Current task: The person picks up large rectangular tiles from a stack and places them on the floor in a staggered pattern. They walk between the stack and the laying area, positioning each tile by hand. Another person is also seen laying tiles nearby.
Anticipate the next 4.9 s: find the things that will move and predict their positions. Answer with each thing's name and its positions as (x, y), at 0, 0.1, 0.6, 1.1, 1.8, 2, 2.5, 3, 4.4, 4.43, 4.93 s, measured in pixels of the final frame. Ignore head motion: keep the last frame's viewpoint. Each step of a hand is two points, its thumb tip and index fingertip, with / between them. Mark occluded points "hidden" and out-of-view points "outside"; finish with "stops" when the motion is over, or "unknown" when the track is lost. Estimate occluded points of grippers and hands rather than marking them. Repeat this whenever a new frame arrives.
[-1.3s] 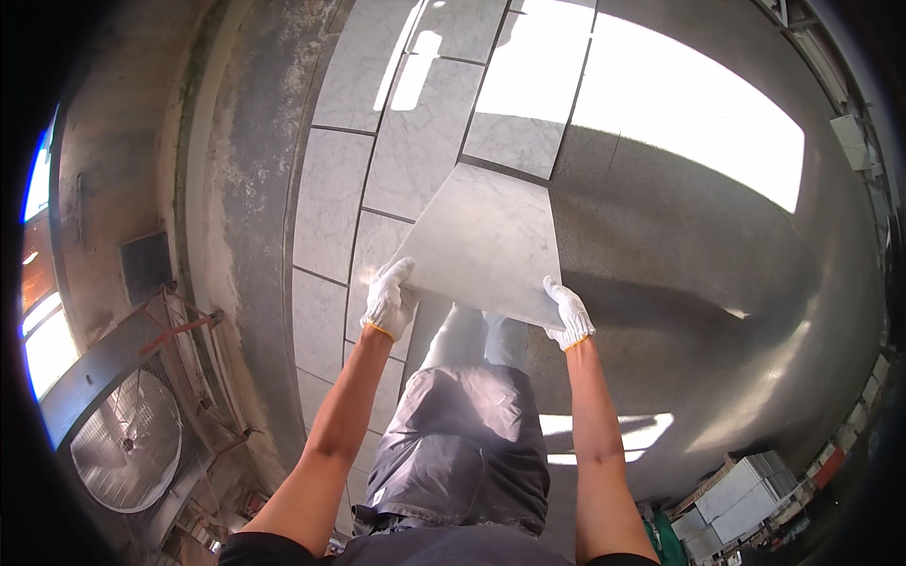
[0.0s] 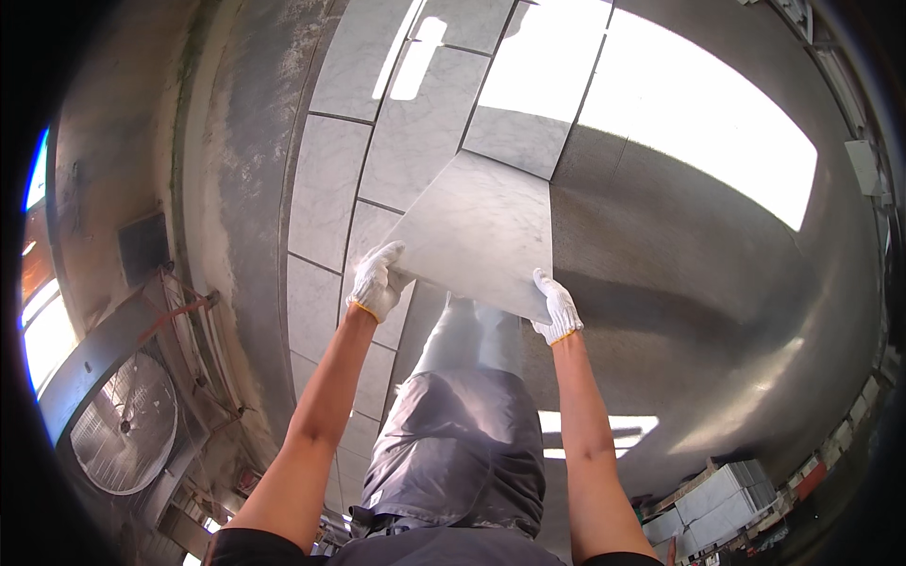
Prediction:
white marble rectangular tile: (481, 229) (478, 234) (478, 231) (489, 295) (476, 262) (479, 254) (484, 250) (486, 251) (495, 479) stops
left hand: (397, 245)/(406, 241) (397, 243)/(409, 241) (457, 251)/(463, 250) (469, 307)/(477, 310) (471, 324)/(466, 326) (472, 320)/(467, 325) (473, 317)/(466, 322) (474, 320)/(473, 324) (616, 476)/(616, 474) (618, 475)/(618, 473) (647, 497)/(646, 494)
right hand: (540, 270)/(530, 276) (541, 273)/(531, 277) (545, 261)/(544, 262) (519, 307)/(518, 305) (525, 421)/(533, 406) (522, 417)/(531, 402) (521, 410)/(529, 397) (527, 411)/(534, 398) (384, 517)/(381, 507) (390, 524)/(387, 515) outside

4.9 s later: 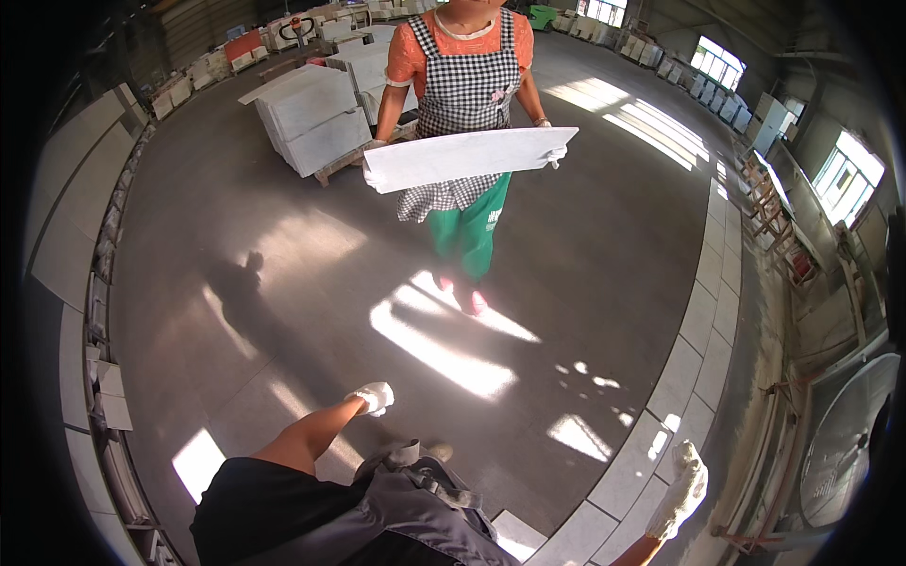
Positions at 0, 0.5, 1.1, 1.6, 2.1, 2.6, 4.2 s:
left hand: (377, 411)/(378, 406) (358, 419)/(358, 420) (337, 489)/(338, 493) (382, 427)/(380, 420) (402, 366)/(399, 366) (415, 371)/(410, 371) (384, 130)/(385, 130)
right hand: (691, 460)/(683, 451) (875, 374)/(856, 323) unknown

